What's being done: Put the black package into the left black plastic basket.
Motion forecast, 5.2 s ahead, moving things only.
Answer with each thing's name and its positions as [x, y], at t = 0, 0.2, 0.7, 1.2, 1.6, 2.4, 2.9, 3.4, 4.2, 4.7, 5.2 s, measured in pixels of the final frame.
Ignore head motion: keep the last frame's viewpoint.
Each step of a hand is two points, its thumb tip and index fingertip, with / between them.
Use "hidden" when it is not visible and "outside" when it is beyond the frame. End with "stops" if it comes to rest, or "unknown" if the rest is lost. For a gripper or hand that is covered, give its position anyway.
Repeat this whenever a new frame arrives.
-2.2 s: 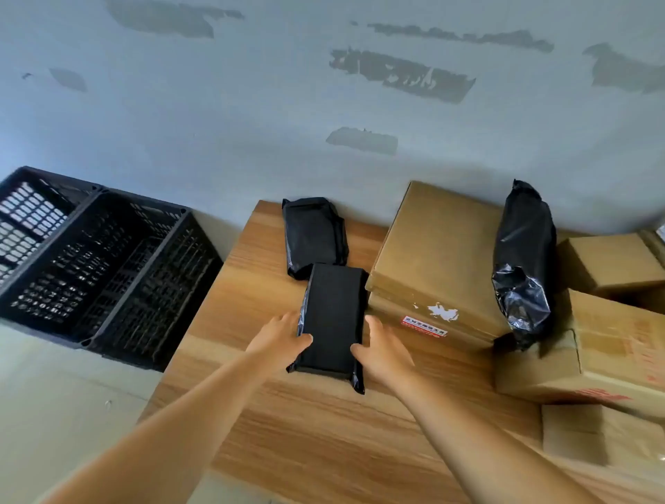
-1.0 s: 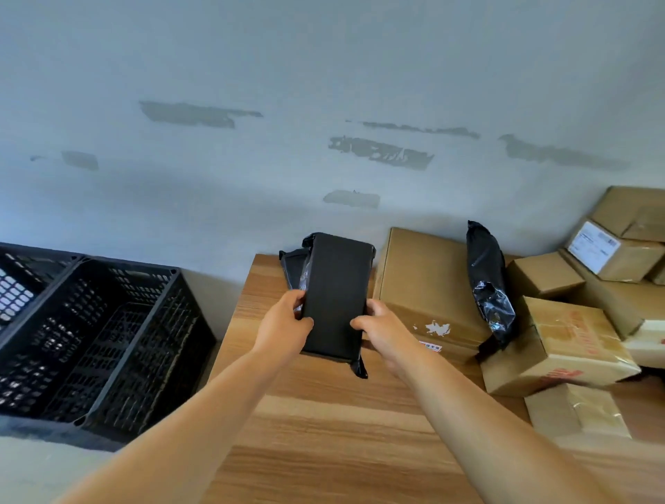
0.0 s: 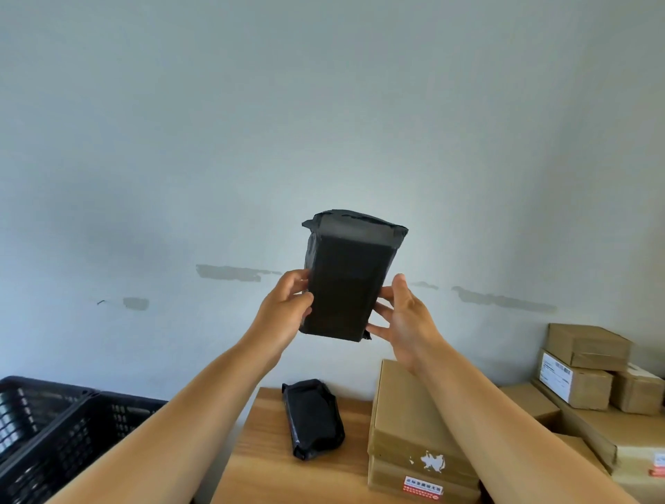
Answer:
flat black plastic package with label: [348, 275] [353, 269] [346, 292] [355, 275] [311, 287] [19, 386] outside outside outside outside outside
left hand: [307, 293]/[316, 274] [301, 286]/[317, 278] [305, 265]/[306, 276] [328, 292]/[326, 270] [289, 318]/[286, 297] outside outside outside outside outside outside
right hand: [396, 275]/[369, 285] [400, 270]/[373, 276] [380, 283]/[366, 293] [375, 309]/[382, 286] [335, 323]/[339, 295] [25, 435]/[36, 399] outside outside outside outside outside

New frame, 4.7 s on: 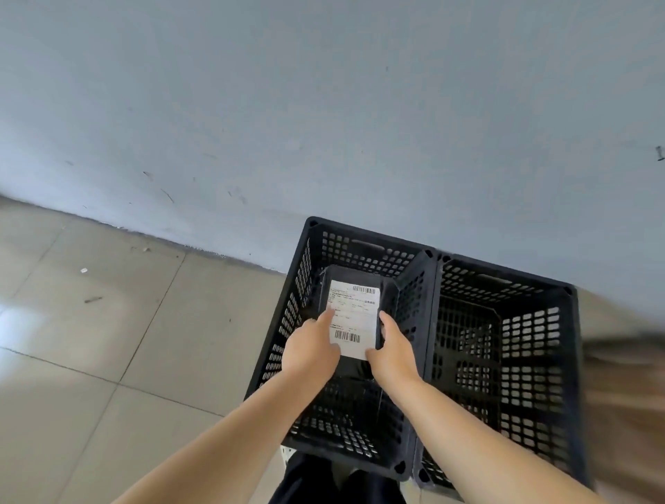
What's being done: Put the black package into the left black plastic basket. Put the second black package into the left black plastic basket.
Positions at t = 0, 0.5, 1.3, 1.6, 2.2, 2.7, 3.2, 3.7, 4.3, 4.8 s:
flat black plastic package with label: [351, 321] [334, 300] [322, 297] [320, 297] [324, 290] stops
left hand: [329, 335]/[329, 297] [331, 325]/[322, 297] [310, 325]/[319, 295] [305, 329]/[319, 298] [349, 314]/[353, 286] [458, 305]/[465, 272] outside unknown
right hand: [374, 348]/[377, 305] [349, 321]/[348, 303] [331, 318]/[331, 300] [334, 319]/[331, 302] [364, 313]/[367, 291] [486, 327]/[483, 299] outside unknown

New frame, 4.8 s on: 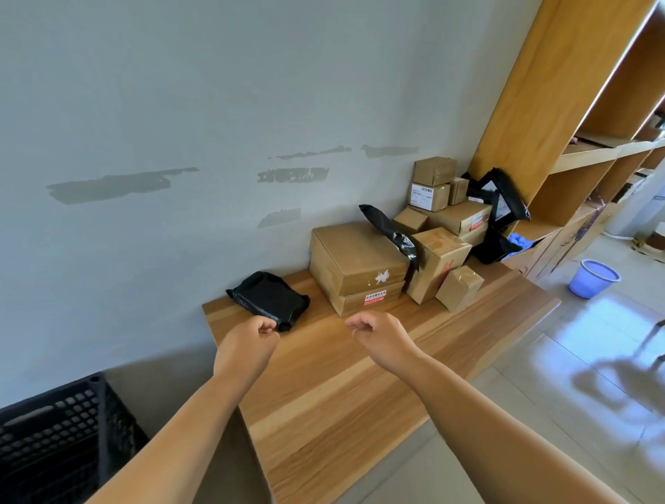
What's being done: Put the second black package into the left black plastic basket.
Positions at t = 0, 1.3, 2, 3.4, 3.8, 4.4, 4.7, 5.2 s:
crinkled black plastic package with label: [269, 298] [267, 299] [267, 304] [278, 166] [283, 159] [295, 157] [290, 154] [291, 136]
left hand: [273, 329]/[275, 318] [274, 304]/[268, 301] [267, 306]/[259, 299] [277, 143]/[268, 134] [279, 127]/[287, 125] [300, 126]/[299, 146] [310, 155]/[302, 149] [309, 157]/[292, 141]
right hand: [357, 326]/[343, 317] [291, 288]/[280, 280] [286, 288]/[280, 279] [333, 140]/[318, 138] [344, 126]/[323, 144] [352, 120]/[330, 143] [341, 137]/[330, 157] [338, 167]/[333, 152]

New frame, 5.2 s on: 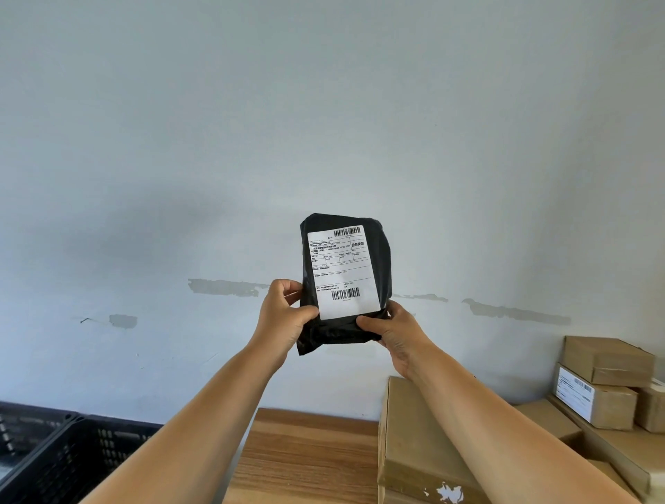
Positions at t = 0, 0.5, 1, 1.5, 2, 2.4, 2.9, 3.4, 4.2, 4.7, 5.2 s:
crinkled black plastic package with label: [345, 280] [351, 283] [312, 312] [117, 361] outside outside outside outside outside outside outside
left hand: [315, 309]/[302, 289] [325, 312]/[307, 301] [279, 349]/[267, 328] [79, 415]/[62, 390] outside outside outside outside outside outside outside
right hand: [355, 326]/[364, 306] [365, 317]/[381, 296] [328, 343]/[338, 310] [158, 385]/[160, 372] outside outside outside outside outside outside outside

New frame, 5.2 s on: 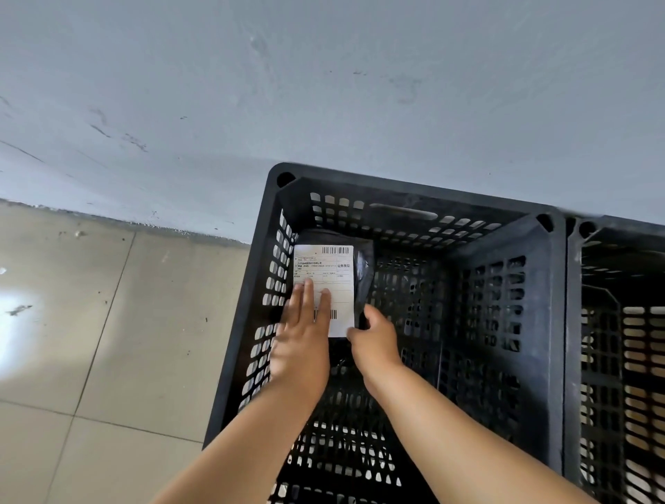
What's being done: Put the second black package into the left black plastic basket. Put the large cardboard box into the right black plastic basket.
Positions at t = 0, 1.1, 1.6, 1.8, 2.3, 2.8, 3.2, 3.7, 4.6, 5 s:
left hand: [303, 344]/[323, 278] [309, 324]/[328, 258] [342, 333]/[362, 279] [413, 418]/[447, 309] unknown
right hand: [355, 332]/[355, 303] [386, 333]/[384, 304] [499, 369]/[470, 331] outside/[658, 452] unknown

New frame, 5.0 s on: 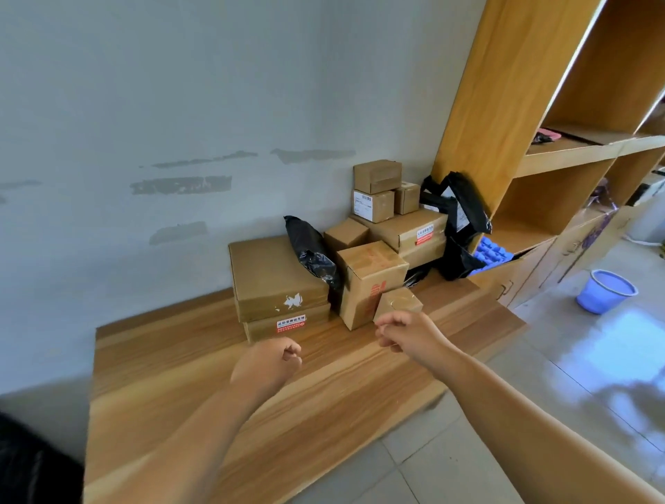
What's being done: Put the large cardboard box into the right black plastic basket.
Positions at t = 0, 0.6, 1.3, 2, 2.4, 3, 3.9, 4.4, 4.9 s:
large flat cardboard box: [274, 275] [274, 275] [264, 277] [216, 297] [198, 241] [220, 176] [245, 171] [244, 170] [237, 150]
left hand: [293, 355]/[301, 350] [242, 322]/[234, 319] [241, 290]/[237, 307] [178, 322]/[172, 328] [163, 278]/[154, 274] [189, 221]/[168, 178] [186, 139]/[201, 146] [193, 152]/[191, 153] [199, 178]/[178, 134]
right hand: [381, 328]/[370, 323] [300, 286]/[291, 287] [280, 265]/[267, 269] [263, 274]/[254, 265] [259, 219]/[256, 224] [286, 174]/[281, 160] [308, 149]/[299, 154] [318, 135]/[297, 152] [308, 159]/[300, 137]

